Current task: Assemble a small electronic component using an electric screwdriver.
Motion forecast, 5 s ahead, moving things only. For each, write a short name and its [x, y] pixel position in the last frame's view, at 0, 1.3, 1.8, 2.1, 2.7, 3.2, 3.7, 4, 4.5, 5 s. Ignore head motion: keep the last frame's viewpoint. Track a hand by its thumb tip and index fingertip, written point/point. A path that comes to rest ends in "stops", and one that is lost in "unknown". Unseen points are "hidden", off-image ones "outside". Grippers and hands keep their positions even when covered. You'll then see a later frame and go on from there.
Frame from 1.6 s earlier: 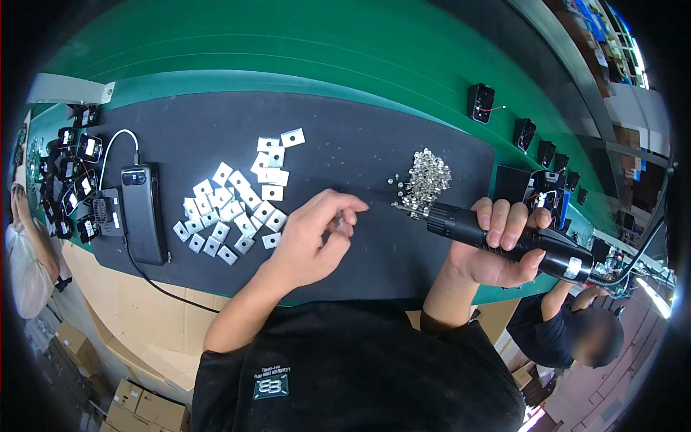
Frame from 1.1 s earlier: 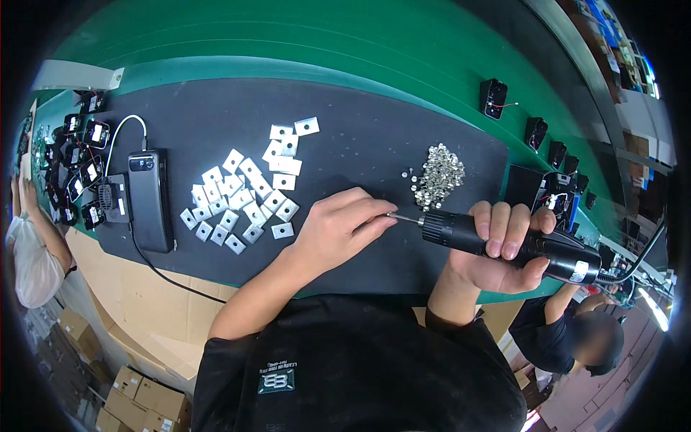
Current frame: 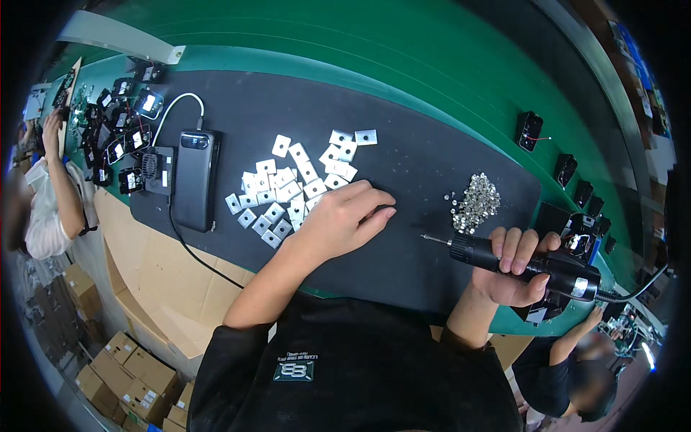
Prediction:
black electric screwdriver: [523, 265] [515, 285] [510, 283] [508, 283] [502, 281] [513, 282] [505, 280] [507, 273] [503, 272] [499, 264]
black plastic housing with wires: [528, 131] [528, 131] [528, 131] [528, 131] [528, 131] [528, 131] [528, 131] [528, 131] [531, 117] [434, 202]
small metal plate with hole: hidden hidden [399, 225] [397, 218] [412, 177] [432, 174] [493, 105] [492, 100] hidden hidden
left hand: [388, 213]/[387, 205] [396, 237]/[396, 222] [395, 236]/[389, 226] [397, 223]/[391, 213] [413, 189]/[405, 182] [429, 179]/[427, 173] [493, 103]/[490, 96] [489, 98]/[487, 92] [488, 107]/[492, 96] [427, 179]/[428, 162]
right hand: [545, 285]/[556, 237] [515, 307]/[515, 268] unknown

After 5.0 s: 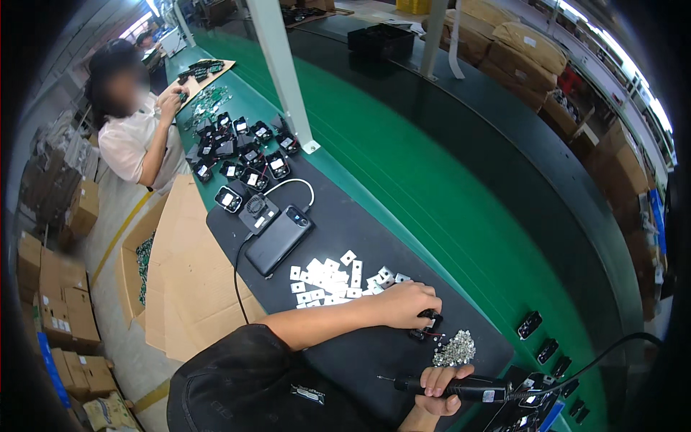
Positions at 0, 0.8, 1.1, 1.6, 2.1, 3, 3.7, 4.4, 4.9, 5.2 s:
black electric screwdriver: [458, 389] [455, 391] [454, 395] [488, 382] [481, 365] [478, 358] [500, 374] [483, 376] [488, 376] [488, 373]
black plastic housing with wires: [428, 323] [424, 324] [427, 326] [423, 325] [420, 325] [421, 327] [420, 326] [420, 325] [287, 172] [256, 169]
small metal plate with hole: hidden [430, 320] [432, 324] [423, 326] [421, 327] [425, 327] [421, 326] [425, 325] [289, 171] [257, 167]
left hand: [428, 323]/[434, 312] [409, 343]/[442, 304] [415, 346]/[438, 312] [405, 342]/[434, 313] [404, 342]/[433, 314] [407, 343]/[435, 316] [406, 343]/[434, 312] [408, 345]/[437, 307] [296, 195]/[283, 156] [265, 184]/[248, 153]
right hand: [453, 399]/[463, 373] [452, 405]/[469, 374] [457, 407]/[472, 380] [492, 395]/[521, 374] [483, 368]/[507, 357] [471, 361]/[491, 357] [508, 379]/[543, 358] [499, 379]/[522, 359] [501, 375]/[516, 359] [501, 372]/[515, 358]

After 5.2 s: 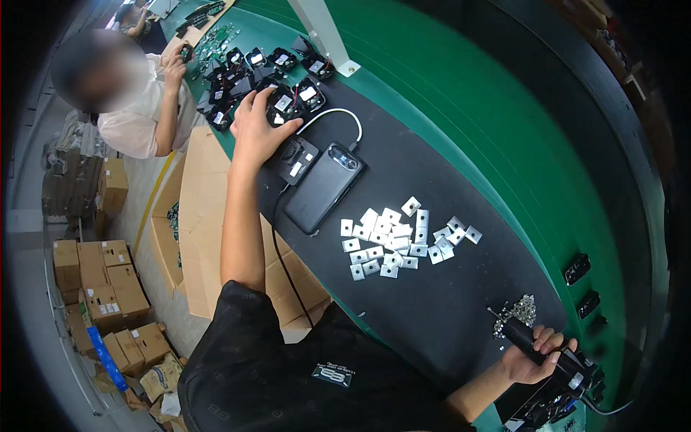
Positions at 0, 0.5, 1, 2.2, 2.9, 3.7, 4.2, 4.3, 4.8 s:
black electric screwdriver: [544, 352] [541, 367] [534, 371] [529, 377] [511, 366] [503, 371] [508, 371] [506, 371] [514, 380]
black plastic housing with wires: [282, 106] [295, 113] stops
small metal plate with hole: [283, 103] [296, 112] stops
small metal plate with hole: [473, 234] [473, 234] [473, 234] [473, 234] [479, 236] [485, 238] [494, 235] [492, 235] [511, 237]
left hand: [296, 122]/[269, 89] [399, 243]/[403, 221] [452, 335]/[463, 316] [456, 313]/[472, 302] [476, 242]/[477, 233] [481, 245]/[481, 237] [489, 242]/[489, 233] [489, 242]/[489, 233] [506, 241]/[506, 231]
right hand: [556, 356]/[571, 340] [552, 375]/[574, 352] [539, 395]/[569, 366] [532, 400]/[556, 374] [519, 382]/[536, 354] [508, 381]/[524, 357] [511, 380]/[521, 357] [508, 380]/[519, 358] [502, 391]/[516, 367]

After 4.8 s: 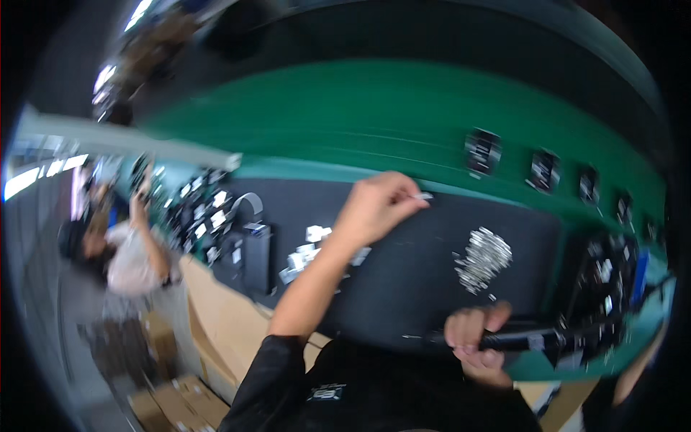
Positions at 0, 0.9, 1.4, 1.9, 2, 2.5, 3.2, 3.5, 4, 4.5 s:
black electric screwdriver: [497, 339] [503, 350] [500, 343] [505, 336] [510, 329] [496, 270] [490, 269] [478, 269] [532, 307] [528, 296]
black plastic housing with wires: [483, 151] [478, 154] [424, 244] [413, 237] [420, 238] [417, 239] [417, 239] [417, 240] [423, 242] [376, 253]
small metal plate with hole: [424, 197] hidden hidden [434, 231] [440, 232] [437, 237] [436, 238] [435, 238] [439, 234] [400, 239]
left hand: [421, 204]/[414, 196] [477, 156]/[484, 136] [440, 231]/[444, 214] [431, 269]/[442, 211] [437, 263]/[446, 211] [436, 266]/[447, 215] [437, 263]/[448, 216] [438, 262]/[447, 218] [438, 259]/[450, 213] [402, 269]/[402, 214]
right hand: [484, 358]/[493, 323] [497, 371]/[505, 337] [515, 358]/[524, 317] [510, 368]/[538, 332] [516, 360]/[550, 323] [497, 277]/[529, 243] [491, 281]/[513, 251] [464, 273]/[491, 257] [536, 320]/[579, 257] [531, 303]/[562, 246]

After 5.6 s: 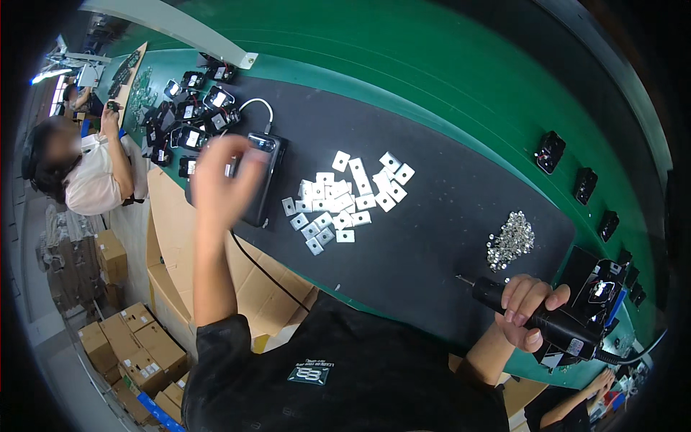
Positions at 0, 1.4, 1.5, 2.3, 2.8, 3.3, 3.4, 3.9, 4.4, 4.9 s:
black electric screwdriver: [537, 315] [542, 328] [542, 328] [532, 323] [544, 317] [552, 308] [551, 313] [551, 321] [552, 308] [545, 262]
black plastic housing with wires: [550, 151] [544, 144] [543, 143] [445, 208] stops
small metal plate with hole: [341, 161] [538, 139] [537, 139] [449, 202] stops
left hand: [259, 154]/[247, 146] [535, 137]/[533, 129] [534, 136]/[533, 128] [446, 204]/[455, 188] [436, 256]/[446, 233] [430, 275]/[435, 246] [436, 277]/[442, 249] [443, 275]/[446, 262] [442, 275]/[455, 232] [439, 236]/[459, 183]
right hand: [527, 337]/[551, 304] [513, 353]/[526, 322] [513, 352]/[525, 322] [519, 339]/[534, 306] [548, 341]/[568, 303] [565, 355]/[597, 309] [563, 360]/[597, 315] [560, 374]/[596, 331] [560, 360]/[594, 314] [541, 285]/[573, 247]

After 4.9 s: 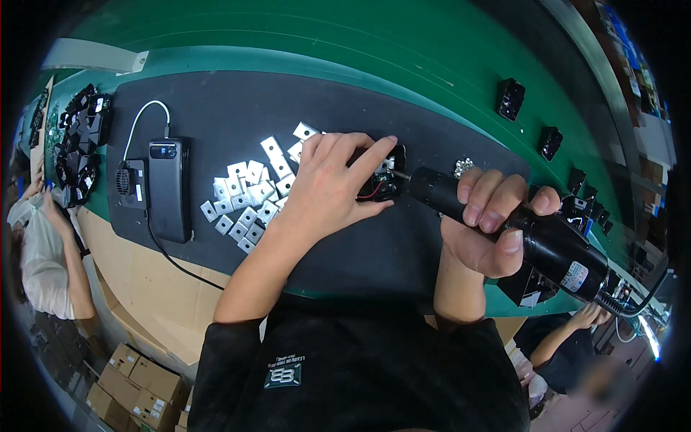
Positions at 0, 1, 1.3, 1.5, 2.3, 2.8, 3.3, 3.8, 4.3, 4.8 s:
black electric screwdriver: [513, 225] [508, 231] [493, 283] [473, 263] [473, 259] [475, 269] [481, 276] [534, 246] [538, 262] [496, 298]
black plastic housing with wires: [380, 173] [395, 170] [390, 172] [379, 165] [114, 162] [104, 166] stops
small metal plate with hole: [385, 165] [398, 163] [393, 164] [380, 156] [111, 161] [106, 165] stops
small metal plate with hole: hidden hidden hidden hidden hidden hidden hidden [258, 170] [284, 167] [474, 74]
left hand: [381, 202]/[393, 140] [391, 198]/[403, 144] [393, 198]/[399, 139] [383, 194]/[375, 124] [123, 159]/[99, 161] [126, 181]/[105, 176] [287, 175]/[261, 142] [259, 174]/[248, 164] [280, 173]/[268, 165] [464, 77]/[455, 65]
right hand: [513, 253]/[544, 203] [506, 258]/[559, 188] [482, 300]/[529, 237] [458, 274]/[497, 224] [457, 266]/[487, 224] [453, 275]/[488, 234] [459, 291]/[495, 249] [530, 253]/[558, 218] [550, 286]/[568, 245] [465, 319]/[486, 285]

